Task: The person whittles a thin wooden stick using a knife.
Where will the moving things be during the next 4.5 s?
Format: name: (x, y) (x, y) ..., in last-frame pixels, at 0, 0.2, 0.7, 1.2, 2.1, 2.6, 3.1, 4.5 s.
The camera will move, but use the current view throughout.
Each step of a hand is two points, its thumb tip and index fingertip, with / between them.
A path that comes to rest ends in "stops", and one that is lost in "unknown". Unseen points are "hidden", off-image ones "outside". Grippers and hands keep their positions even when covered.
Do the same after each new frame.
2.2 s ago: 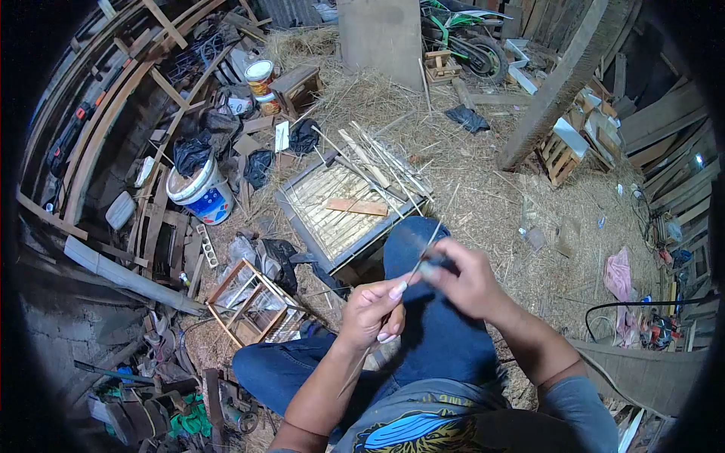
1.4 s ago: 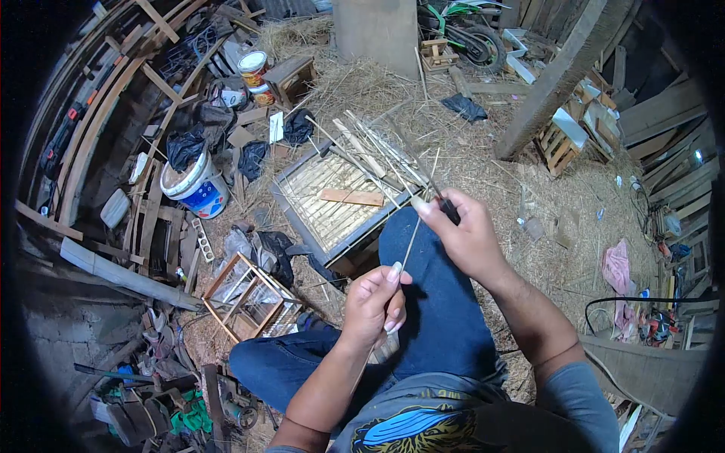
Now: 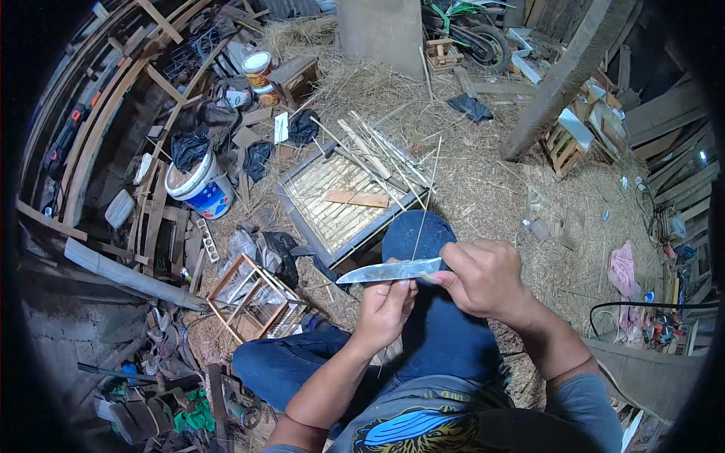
knife with a steel blade and dark handle: (408, 270) (420, 252) (403, 283) (416, 267) (405, 284) (426, 245) (428, 235) (406, 272)
thin wooden stick: (413, 256) (403, 268) (416, 269) (412, 278) (411, 277) (406, 284) (405, 284) (394, 299)
left hand: (406, 273)/(411, 285) (399, 279)/(408, 290) (409, 287)/(421, 267) (409, 286)/(428, 291) (410, 294)/(416, 268) (408, 291)/(415, 266) (405, 293)/(409, 267) (402, 284)/(414, 253)
right hand: (432, 275)/(459, 267) (450, 252)/(474, 251) (428, 288)/(452, 279) (441, 267)/(465, 264) (426, 289)/(452, 280) (443, 262)/(466, 258) (439, 248)/(462, 246) (428, 275)/(446, 267)

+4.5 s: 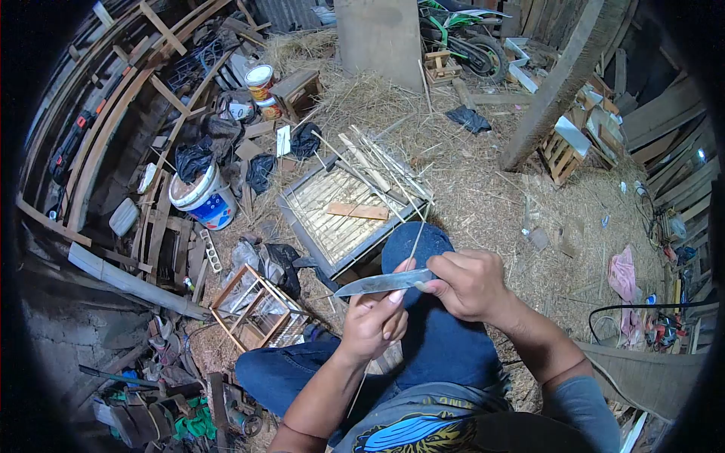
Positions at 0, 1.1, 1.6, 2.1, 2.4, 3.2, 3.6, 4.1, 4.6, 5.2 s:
knife with a steel blade and dark handle: (402, 280) (397, 279) (429, 244) (402, 276) (443, 218) (406, 273) (435, 241) (419, 256) (428, 219) (405, 263)
thin wooden stick: (391, 306) (391, 309) (385, 307) (385, 317) (384, 322) (390, 321) (385, 326) (381, 336) stops
right hand: (423, 283)/(441, 275) (417, 288)/(439, 280) (440, 256)/(461, 252) (423, 283)/(442, 271) (450, 239)/(459, 242) (428, 279)/(448, 273) (451, 251)/(461, 254) (434, 259)/(450, 259) (419, 240)/(422, 242) (427, 271)/(436, 263)

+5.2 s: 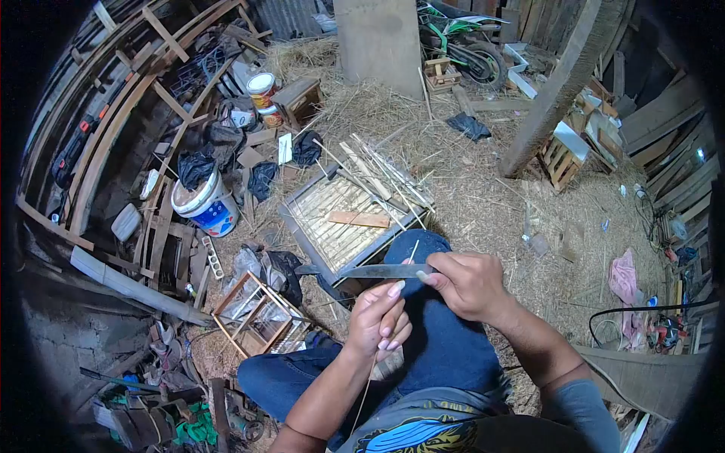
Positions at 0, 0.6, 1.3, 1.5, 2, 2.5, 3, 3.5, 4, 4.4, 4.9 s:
knife with a steel blade and dark handle: (406, 271) (431, 213) (399, 281) (399, 285) (423, 263) (401, 281) (399, 283) (401, 286) (435, 242) (419, 252) (423, 243)
thin wooden stick: (381, 343) (386, 343) (386, 340) (383, 341) (382, 344) (379, 348) (378, 348) (375, 351) (372, 360) (369, 367) (381, 359)
left hand: (394, 287)/(412, 264) (399, 293)/(420, 272) (401, 287)/(410, 266) (400, 291)/(413, 269) (394, 289)/(409, 268) (394, 294)/(408, 273) (396, 294)/(410, 267) (391, 297)/(406, 268) (391, 303)/(409, 275) (392, 312)/(409, 281) (407, 304)/(416, 278)
right hand: (426, 278)/(436, 270) (422, 246)/(422, 249) (421, 289)/(438, 285) (422, 289)/(441, 283) (438, 269)/(447, 268) (424, 283)/(440, 277) (421, 287)/(436, 280) (422, 290)/(437, 285) (451, 255)/(463, 256) (437, 261)/(452, 260) (415, 268)/(423, 270)

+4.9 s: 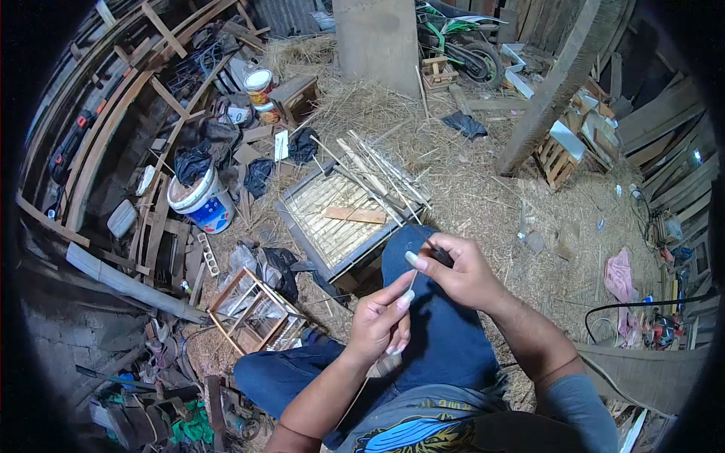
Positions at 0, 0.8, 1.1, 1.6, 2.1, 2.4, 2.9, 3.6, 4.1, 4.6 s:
knife with a steel blade and dark handle: (421, 236) (424, 243) (401, 282) (438, 235) (403, 279) (420, 261) (426, 243) (398, 282) (432, 237) (394, 282)
thin wooden stick: (379, 352) (376, 352) (379, 356) (376, 361) (372, 357) (372, 357) (375, 359) (372, 360) (365, 361) (372, 362)
left hand: (405, 297)/(415, 271) (393, 293)/(405, 267) (404, 292)/(411, 266) (396, 302)/(412, 276) (397, 298)/(411, 272) (398, 301)/(410, 271) (402, 307)/(410, 277) (401, 298)/(409, 272) (389, 295)/(398, 270) (395, 295)/(400, 270)
right hand: (414, 260)/(422, 262) (437, 259)/(451, 258) (423, 288)/(440, 282) (450, 245)/(463, 250) (424, 283)/(441, 279) (438, 261)/(453, 264) (443, 253)/(458, 252) (421, 288)/(438, 280) (449, 245)/(463, 249) (416, 288)/(434, 280)

